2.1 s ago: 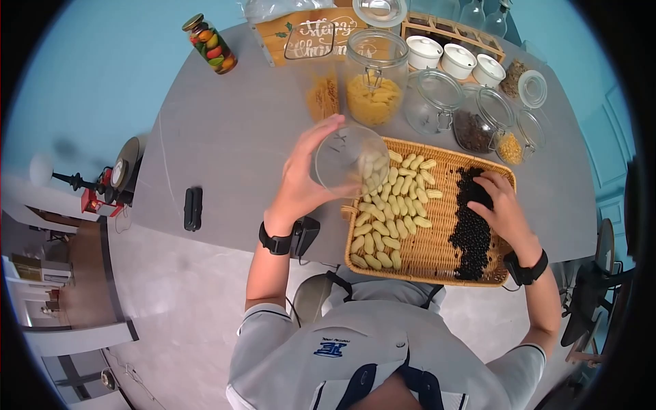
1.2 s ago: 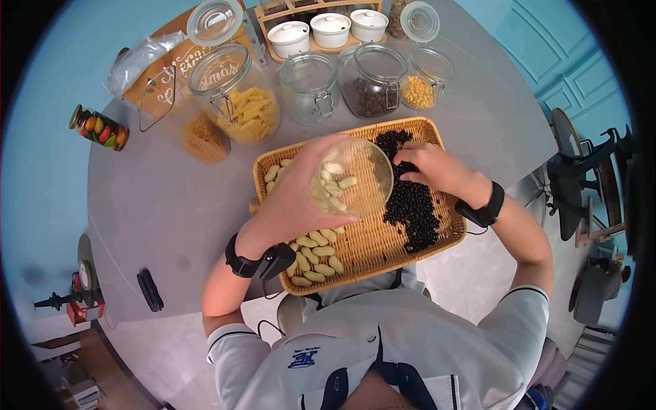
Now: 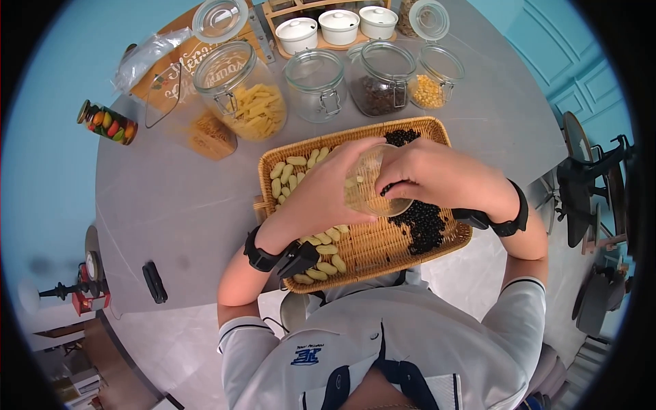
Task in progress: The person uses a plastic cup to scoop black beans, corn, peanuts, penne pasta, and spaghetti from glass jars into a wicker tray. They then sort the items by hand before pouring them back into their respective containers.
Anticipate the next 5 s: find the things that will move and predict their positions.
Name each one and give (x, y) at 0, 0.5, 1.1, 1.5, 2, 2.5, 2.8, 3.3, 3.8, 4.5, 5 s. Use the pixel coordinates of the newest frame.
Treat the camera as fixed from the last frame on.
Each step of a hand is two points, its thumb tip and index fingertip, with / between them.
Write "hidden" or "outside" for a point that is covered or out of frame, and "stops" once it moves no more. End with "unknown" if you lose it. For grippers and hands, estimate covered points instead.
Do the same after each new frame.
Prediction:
clear plastic cup: (373, 181) (374, 188) (361, 180) (329, 161) (359, 178) (362, 191) (360, 195) (357, 202) (359, 207) (346, 203) (347, 204)
black beans: (394, 187) (368, 188) (350, 192) (324, 179) (338, 200) (344, 207) hidden hidden hidden (333, 195) (334, 192)
left hand: (377, 224)/(380, 138) (374, 220)/(391, 150) (358, 219)/(361, 130) (331, 206)/(323, 112) (353, 221)/(362, 135) (359, 230)/(380, 148) (355, 230)/(383, 155) (353, 232)/(383, 162) (350, 234)/(387, 167) (323, 228)/(358, 151) (325, 225)/(363, 158)
right hand: (392, 198)/(380, 191) (401, 213)/(394, 210) (426, 169)/(416, 161) (397, 193)/(390, 163) (405, 173)/(402, 167) (389, 207)/(380, 199) (387, 224)/(378, 220) (387, 223)/(370, 223) (387, 228)/(374, 225) (392, 182)/(382, 149) (398, 195)/(391, 180)

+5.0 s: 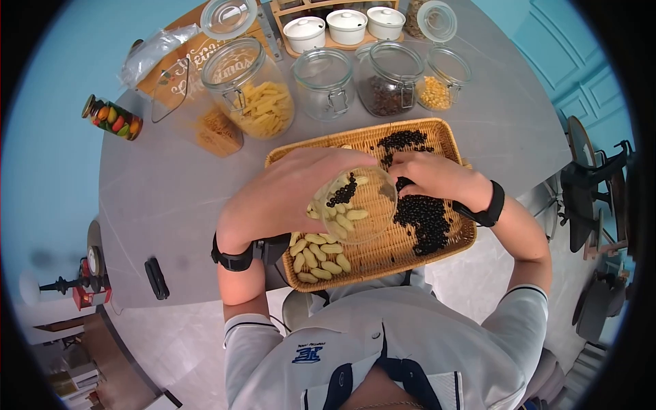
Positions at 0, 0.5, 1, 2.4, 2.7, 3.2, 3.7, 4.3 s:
clear plastic cup: (355, 204) (364, 199) (371, 198) (368, 203) (375, 199) (376, 210) (371, 207) (364, 207)
black beans: (342, 192) (349, 197) (356, 195) (354, 196) (357, 198) (359, 209) (356, 206) (354, 207)
left hand: (332, 225)/(372, 158) (346, 230)/(376, 152) (354, 234)/(381, 152) (352, 230)/(384, 162) (353, 236)/(383, 160) (358, 248)/(386, 169) (353, 244)/(382, 168) (353, 243)/(382, 165)
right hand: (404, 197)/(397, 181) (413, 171)/(411, 166) (396, 204)/(389, 195) (401, 224)/(387, 222) (420, 190)/(418, 165) (415, 204)/(411, 192) (423, 181)/(416, 174) (384, 223)/(366, 217)

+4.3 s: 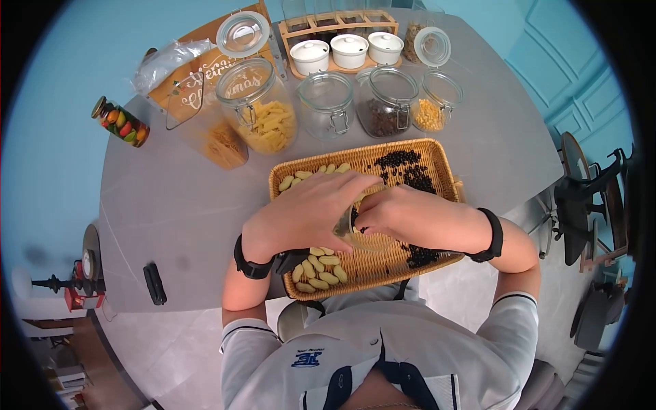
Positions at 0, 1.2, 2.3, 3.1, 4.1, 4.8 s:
clear plastic cup: (361, 217) (355, 202) (365, 203) (361, 202) (364, 213) (362, 216)
black beans: (352, 217) (343, 211) (349, 205) (347, 195) (352, 210) (344, 206)
left hand: (351, 251)/(378, 180) (340, 242)/(359, 159) (348, 235)/(371, 162) (338, 224)/(378, 169) (347, 244)/(379, 177) (350, 248)/(381, 182)
right hand: (379, 233)/(363, 228) (409, 238)/(405, 199) (418, 200)/(414, 199) (421, 198)/(419, 198) (393, 233)/(368, 226) (386, 247)/(369, 241)

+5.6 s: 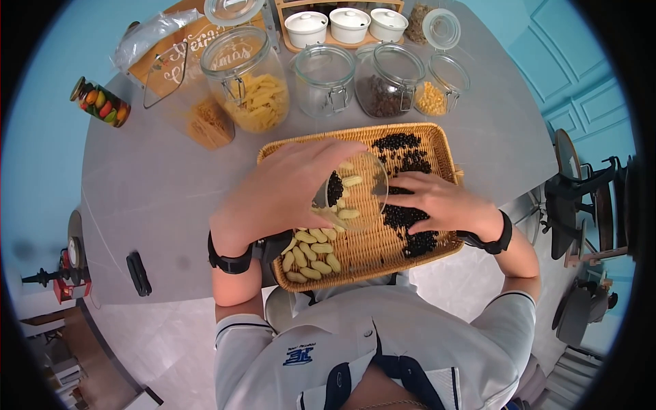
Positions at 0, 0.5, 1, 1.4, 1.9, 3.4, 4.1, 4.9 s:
clear plastic cup: (352, 187) (353, 194) (353, 192) (361, 193) (375, 204) (365, 209) (326, 198) (355, 204)
black beans: (334, 190) (337, 190) (336, 188) (347, 186) (361, 198) hidden (333, 196) (352, 201)
left hand: (328, 218)/(360, 145) (327, 224)/(365, 154) (323, 222)/(365, 151) (330, 220)/(374, 151) (348, 230)/(387, 163) (352, 237)/(392, 172) (324, 240)/(327, 144) (342, 243)/(357, 161)
right hand: (415, 233)/(382, 200) (411, 220)/(394, 208) (403, 207)/(394, 200) (408, 188)/(404, 181) (412, 208)/(405, 194) (388, 232)/(385, 230) (463, 178)/(464, 162) (454, 190)/(454, 170)

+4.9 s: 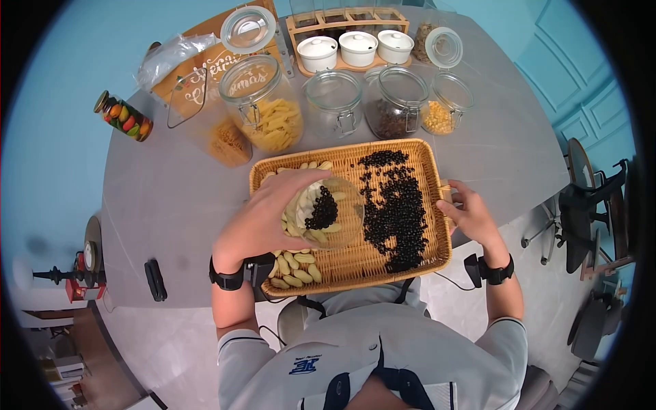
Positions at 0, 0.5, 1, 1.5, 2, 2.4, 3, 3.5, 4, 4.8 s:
clear plastic cup: (325, 212) (351, 214) (353, 220) (358, 222) (362, 212) (362, 215) (362, 222) (357, 230) stops
black beans: (322, 209) (337, 218) (337, 222) (343, 225) (347, 218) (346, 220) (346, 225) stops
left hand: (315, 247)/(325, 173) (331, 248)/(355, 175) (331, 249)/(358, 183) (337, 253)/(365, 184) (342, 246)/(369, 175) (341, 247)/(369, 178) (341, 250)/(369, 187) (338, 254)/(371, 193) stops
right hand: (439, 202)/(442, 182) (427, 199)/(432, 170) (400, 237)/(381, 217) (396, 218)/(388, 211) (401, 177)/(396, 175) (401, 181)/(398, 181) (406, 196)/(402, 194) (382, 239)/(372, 231) (382, 252)/(363, 251) (380, 249)/(369, 245)

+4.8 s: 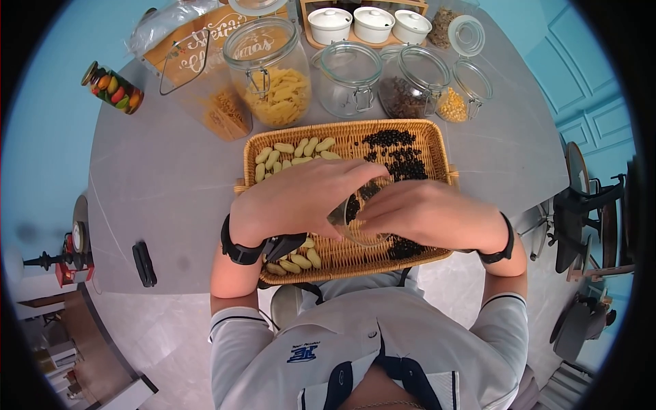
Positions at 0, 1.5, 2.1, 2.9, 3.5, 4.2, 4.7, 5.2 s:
right hand: (388, 233)/(376, 228) (419, 189)/(415, 180) (396, 234)/(377, 229) (395, 239)/(370, 238) (395, 205)/(380, 178) (398, 213)/(380, 211) (409, 195)/(404, 185) (393, 233)/(378, 224)

